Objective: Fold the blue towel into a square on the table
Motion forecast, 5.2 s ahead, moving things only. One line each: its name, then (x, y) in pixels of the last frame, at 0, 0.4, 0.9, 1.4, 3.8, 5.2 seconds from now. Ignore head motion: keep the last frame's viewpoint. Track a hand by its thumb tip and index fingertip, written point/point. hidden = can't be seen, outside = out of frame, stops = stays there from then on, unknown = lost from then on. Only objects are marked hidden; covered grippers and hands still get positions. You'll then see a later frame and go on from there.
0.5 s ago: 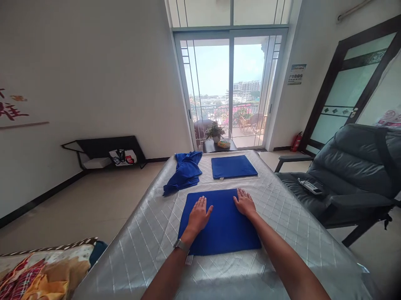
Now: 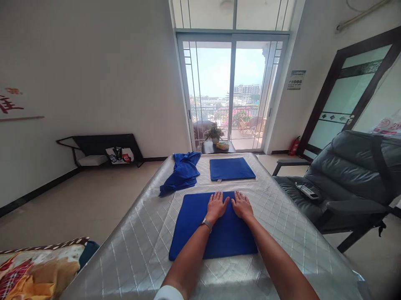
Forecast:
folded blue towel: (213, 223) (213, 223) (213, 223) (213, 223) (259, 213) (217, 227)
left hand: (227, 198)/(222, 192) (194, 198)/(186, 193) (248, 233)/(244, 232) (261, 252)/(257, 247) (228, 212)/(233, 206) (172, 265)/(177, 261)
right hand: (232, 199)/(235, 192) (232, 199)/(235, 192) (232, 199)/(236, 191) (232, 198)/(235, 191) (233, 148)/(234, 152) (252, 241)/(246, 234)

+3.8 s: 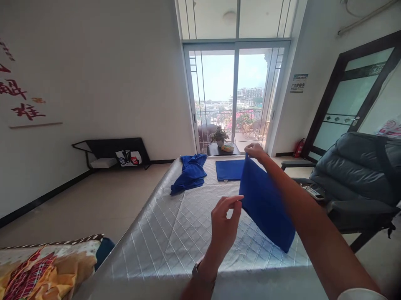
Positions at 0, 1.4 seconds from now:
folded blue towel: (266, 204) (226, 223)
left hand: (239, 203)/(243, 198) (187, 255)/(190, 252)
right hand: (239, 150)/(240, 153) (259, 235)/(253, 229)

